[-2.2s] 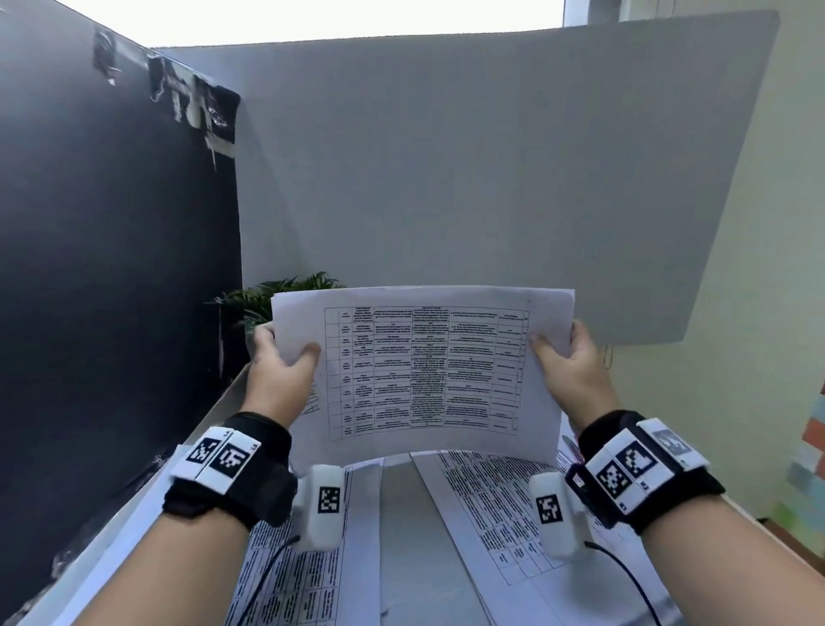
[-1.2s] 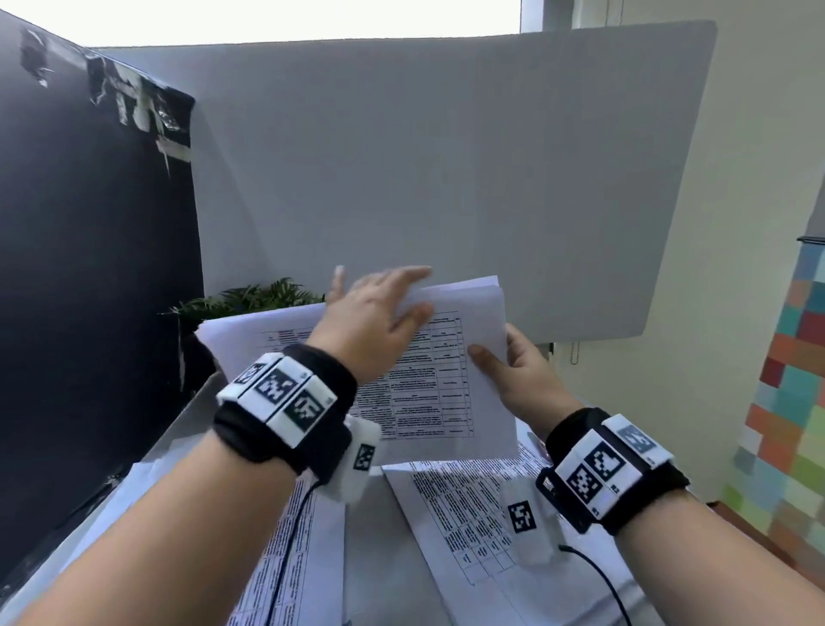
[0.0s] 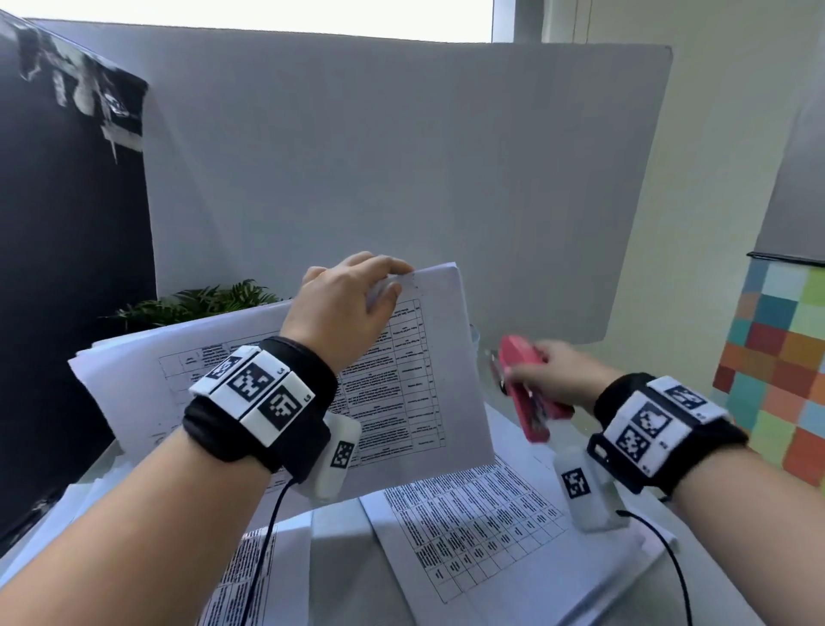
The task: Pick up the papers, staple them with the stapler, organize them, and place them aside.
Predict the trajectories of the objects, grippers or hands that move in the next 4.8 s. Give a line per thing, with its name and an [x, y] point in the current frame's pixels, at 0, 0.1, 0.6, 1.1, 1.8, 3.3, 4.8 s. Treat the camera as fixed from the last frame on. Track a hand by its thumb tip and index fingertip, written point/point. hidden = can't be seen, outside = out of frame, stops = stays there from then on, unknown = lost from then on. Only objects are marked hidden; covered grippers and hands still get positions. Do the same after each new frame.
set of printed papers: [303, 387] [293, 398] [299, 469] [308, 482] [375, 346] [195, 568] outside
red stapler: [526, 385] [537, 336] [557, 288] [531, 306] [544, 336] [447, 464] [455, 487]
set of printed papers: [477, 529] [477, 529] [477, 529] [477, 529] [477, 529] [477, 529] [404, 574]
left hand: [400, 276]/[412, 268] [400, 277]/[414, 268] [435, 296]/[454, 284] [456, 327]/[477, 314] [300, 221]/[285, 228] [253, 415]/[247, 411] [327, 452]/[329, 421]
right hand: [505, 370]/[510, 364] [513, 305]/[527, 303] [578, 231]/[570, 243] [545, 254]/[515, 279] [564, 275]/[526, 299] [409, 422]/[420, 455] [400, 431]/[435, 478]

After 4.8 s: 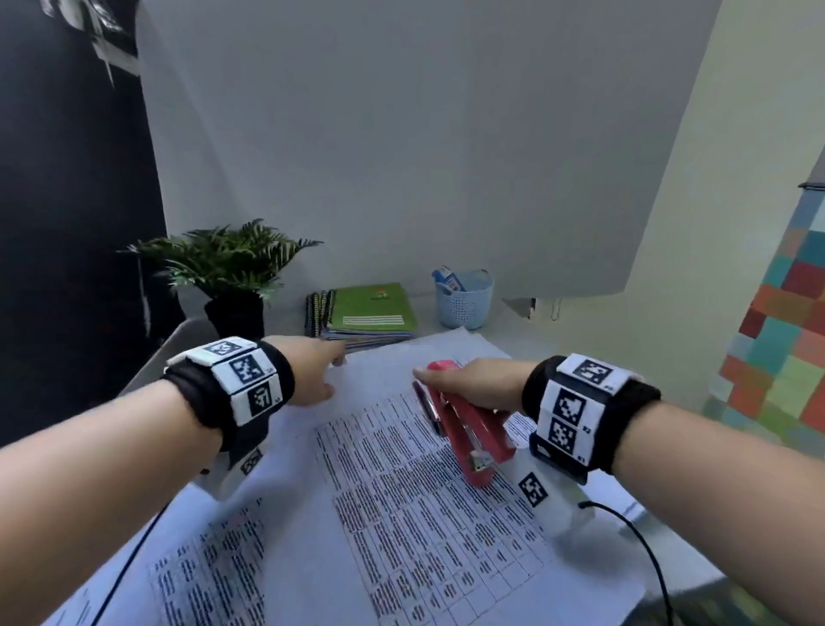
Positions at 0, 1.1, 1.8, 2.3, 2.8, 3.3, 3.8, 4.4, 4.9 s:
red stapler: [464, 421] [470, 409] [431, 407] [429, 402] [433, 395] [436, 403] [383, 426] [379, 421] [381, 419]
set of printed papers: [412, 497] [439, 503] [442, 499] [442, 499] [442, 499] [439, 496] [422, 511] stops
left hand: [339, 386]/[341, 358] [344, 382]/[348, 354] [374, 439]/[401, 397] [370, 437]/[397, 394] [372, 437]/[400, 392] [345, 441]/[354, 414] stops
right hand: [410, 366]/[444, 413] [441, 401]/[453, 407] [414, 398]/[420, 379] [417, 402]/[414, 384] [416, 382]/[437, 376] [423, 402]/[423, 378] [367, 413]/[371, 401] [372, 393]/[386, 390] [370, 399]/[391, 393]

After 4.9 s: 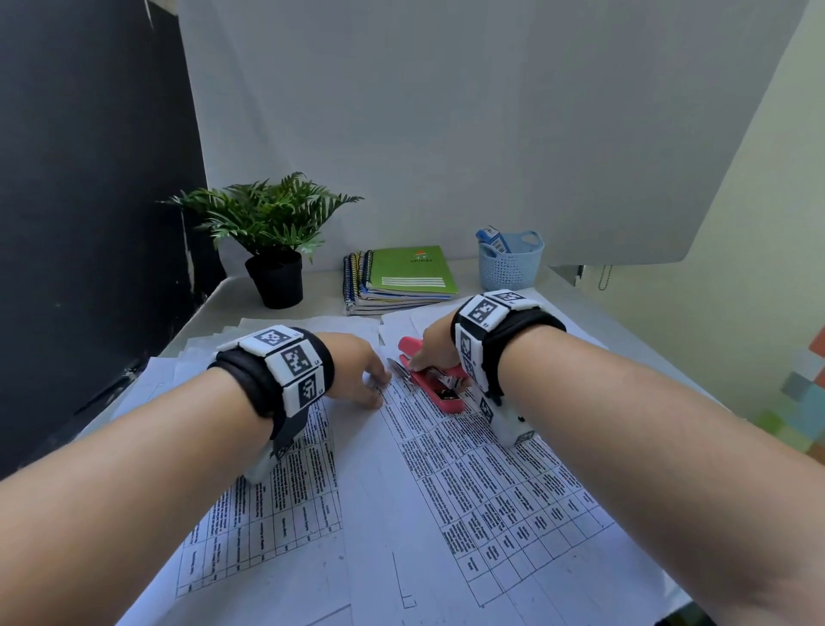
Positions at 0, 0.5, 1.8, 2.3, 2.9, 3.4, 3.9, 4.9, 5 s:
red stapler: [432, 377] [536, 370] hidden hidden [578, 353] stops
set of printed papers: [470, 471] [485, 456] [436, 359] [408, 339] [398, 341] [391, 333] [384, 333] [383, 341] [384, 342]
left hand: [386, 397]/[391, 377] [392, 397]/[374, 348] [392, 223]/[381, 236] [385, 229]/[387, 228] [385, 229]/[386, 228] [377, 217]/[381, 214] [372, 219]/[372, 216] [375, 224]/[375, 227] [374, 225]/[372, 226]
right hand: [413, 359]/[434, 355] [519, 368]/[530, 351] [442, 230]/[453, 197] [398, 241]/[401, 249] [387, 243]/[393, 253] [390, 241]/[388, 245] [385, 242]/[392, 247] [381, 228]/[386, 233] [386, 231]/[387, 235]

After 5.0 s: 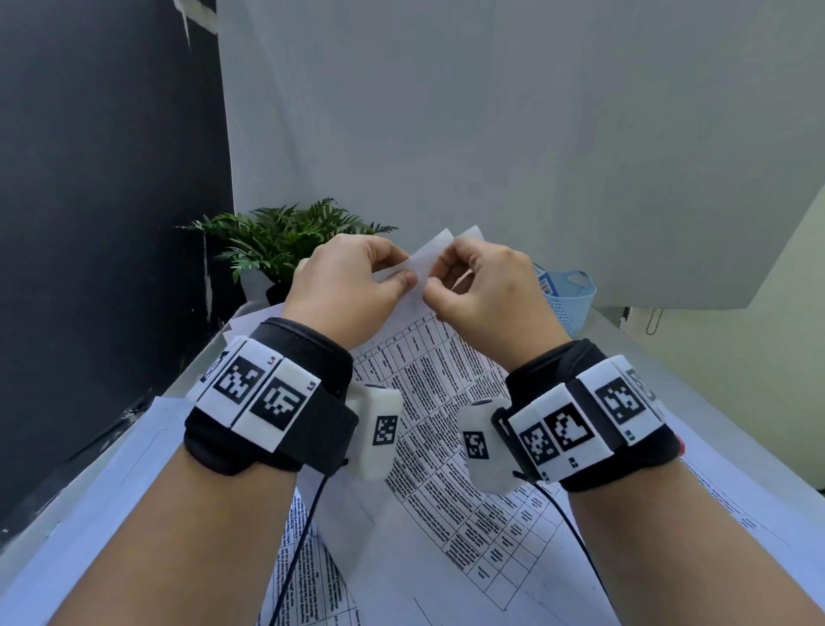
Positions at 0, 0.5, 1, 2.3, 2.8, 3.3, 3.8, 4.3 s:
set of printed papers: [432, 432] [430, 428] [423, 425] [425, 414] [431, 417] [439, 419] [435, 414] [402, 399]
left hand: [416, 268]/[413, 268] [414, 262]/[413, 261] [411, 261]/[406, 257] [374, 274]/[357, 276] unknown
right hand: [430, 276]/[432, 281] [427, 288]/[430, 294] [422, 286]/[425, 292] outside unknown

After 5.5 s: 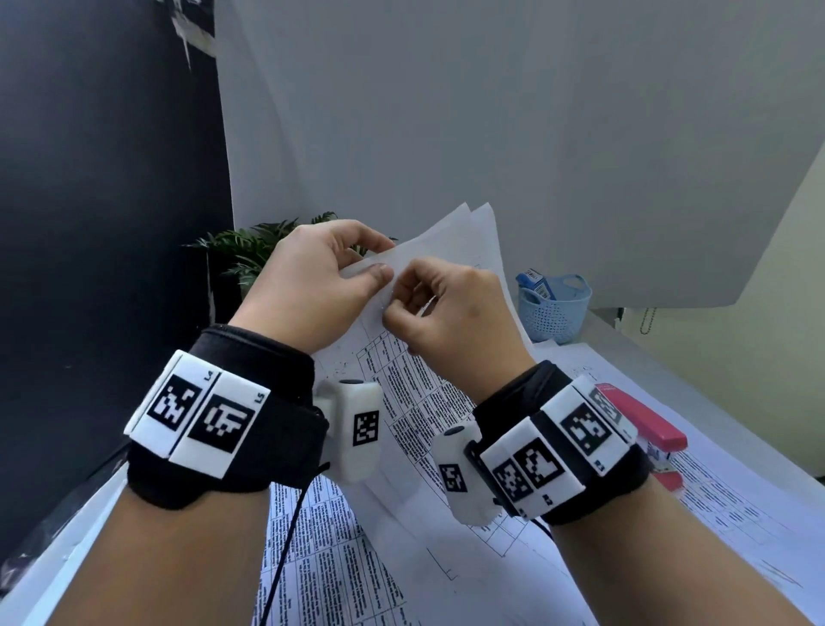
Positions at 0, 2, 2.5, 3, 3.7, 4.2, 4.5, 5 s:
set of printed papers: [412, 407] hidden [465, 369] [485, 243] [495, 265] [481, 300] [482, 278] [465, 335]

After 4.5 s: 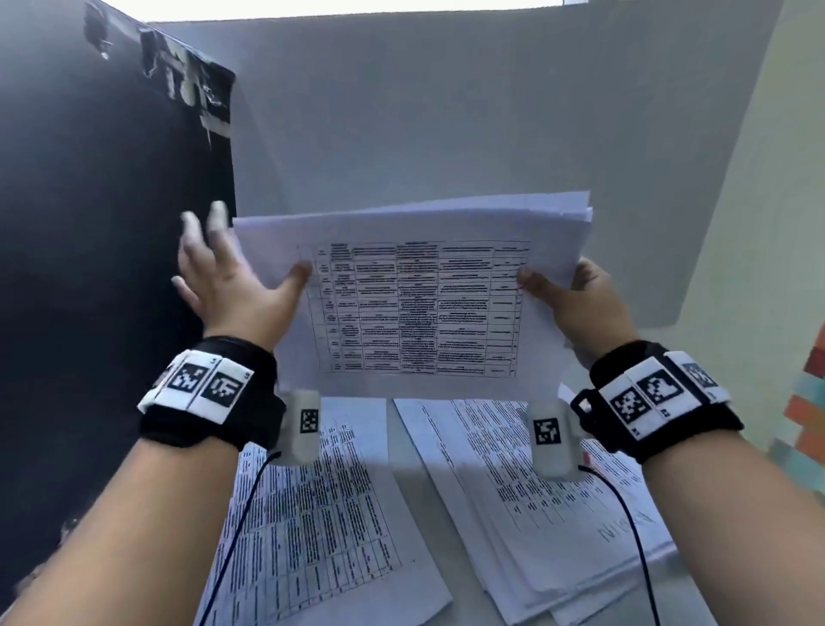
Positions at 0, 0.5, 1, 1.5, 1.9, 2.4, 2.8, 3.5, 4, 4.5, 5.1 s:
red stapler: [585, 457] [585, 457] [585, 457] [585, 457] [556, 425] [535, 365] [554, 266] [527, 274] [591, 249] [554, 331] [552, 419]
set of printed papers: [419, 303] [415, 347] [397, 346] [389, 350] [382, 350] [379, 353] [384, 358] [355, 374] [386, 287] [427, 298] [301, 510]
left hand: [310, 261]/[224, 208] [298, 308]/[266, 283] [337, 277]/[293, 225] [443, 271]/[441, 276] [437, 279]/[435, 282] [434, 282]/[433, 287] [443, 286]/[441, 292] [450, 296]/[448, 291] [342, 229]/[333, 231] [345, 234]/[336, 240] [310, 435]/[299, 391]
right hand: [509, 267]/[523, 261] [498, 286]/[519, 287] [482, 304]/[483, 298] [480, 346]/[497, 325] [531, 417]/[553, 390] [511, 363]/[529, 357] [549, 229]/[555, 248] [526, 232]/[508, 257] [600, 205]/[584, 220] [531, 280]/[509, 309] [513, 382]/[539, 423]

